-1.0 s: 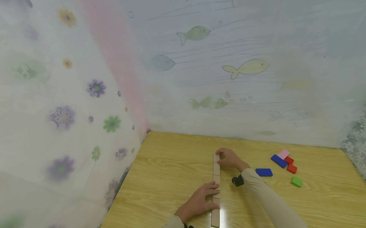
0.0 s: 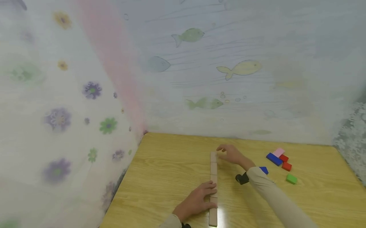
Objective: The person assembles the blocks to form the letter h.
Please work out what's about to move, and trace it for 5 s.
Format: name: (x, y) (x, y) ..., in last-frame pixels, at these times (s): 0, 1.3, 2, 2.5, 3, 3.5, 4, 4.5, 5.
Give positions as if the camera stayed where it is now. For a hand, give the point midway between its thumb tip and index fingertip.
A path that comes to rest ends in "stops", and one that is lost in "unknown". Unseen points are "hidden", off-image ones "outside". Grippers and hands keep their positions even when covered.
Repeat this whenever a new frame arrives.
right hand: (216, 153) (238, 155) (249, 163) (255, 169) (260, 169) (257, 166) (256, 168) (257, 168) (257, 172)

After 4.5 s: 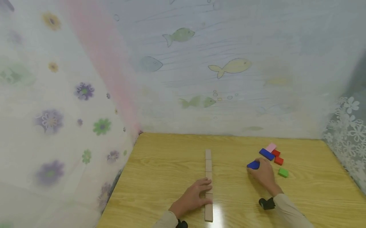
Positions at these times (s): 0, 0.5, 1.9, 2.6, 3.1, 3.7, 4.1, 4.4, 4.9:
blue rectangular block: (253, 165) (254, 168) (249, 184) (245, 197) (244, 204) (242, 209) (241, 213) (241, 215) (242, 217)
right hand: (250, 164) (250, 167) (245, 185) (240, 198) (239, 204) (236, 210) (235, 214) (235, 215) (236, 218)

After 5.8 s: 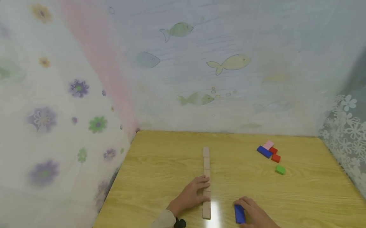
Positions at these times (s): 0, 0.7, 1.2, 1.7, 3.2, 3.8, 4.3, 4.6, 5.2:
right hand: (233, 214) (233, 214) (233, 213) (237, 202) (255, 168) (260, 156) stops

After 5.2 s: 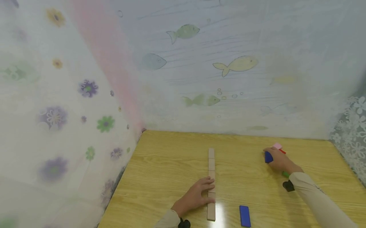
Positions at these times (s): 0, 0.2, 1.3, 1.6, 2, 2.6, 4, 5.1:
blue rectangular block: (268, 157) (268, 158) (268, 158) (267, 161) (265, 165) (261, 170) (246, 184) (244, 195)
right hand: (265, 157) (265, 158) (265, 159) (263, 161) (261, 164) (257, 170) (242, 185) (239, 195)

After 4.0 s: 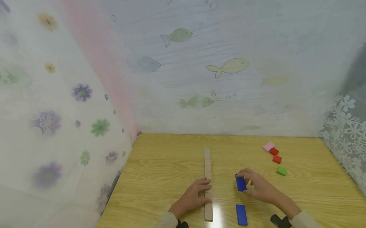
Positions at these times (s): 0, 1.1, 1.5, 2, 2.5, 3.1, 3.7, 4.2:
blue rectangular block: (241, 183) (240, 194) stops
right hand: (237, 184) (235, 194) (236, 195) (234, 196) (235, 198) (234, 196) (240, 182) (245, 171)

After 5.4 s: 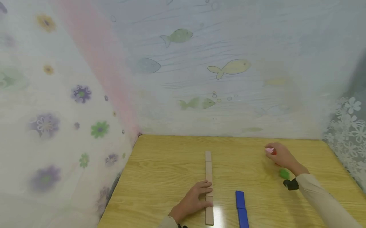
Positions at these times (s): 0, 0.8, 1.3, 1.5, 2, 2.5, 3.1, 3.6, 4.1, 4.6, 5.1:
pink block: (270, 150) (269, 150) (267, 152) (265, 154) (264, 153) (261, 152) (257, 152) (250, 157) (242, 162) (236, 166) (231, 170)
right hand: (263, 151) (264, 149) (263, 152) (263, 155) (263, 154) (262, 153) (257, 153) (249, 158) (242, 162) (237, 167) (231, 171)

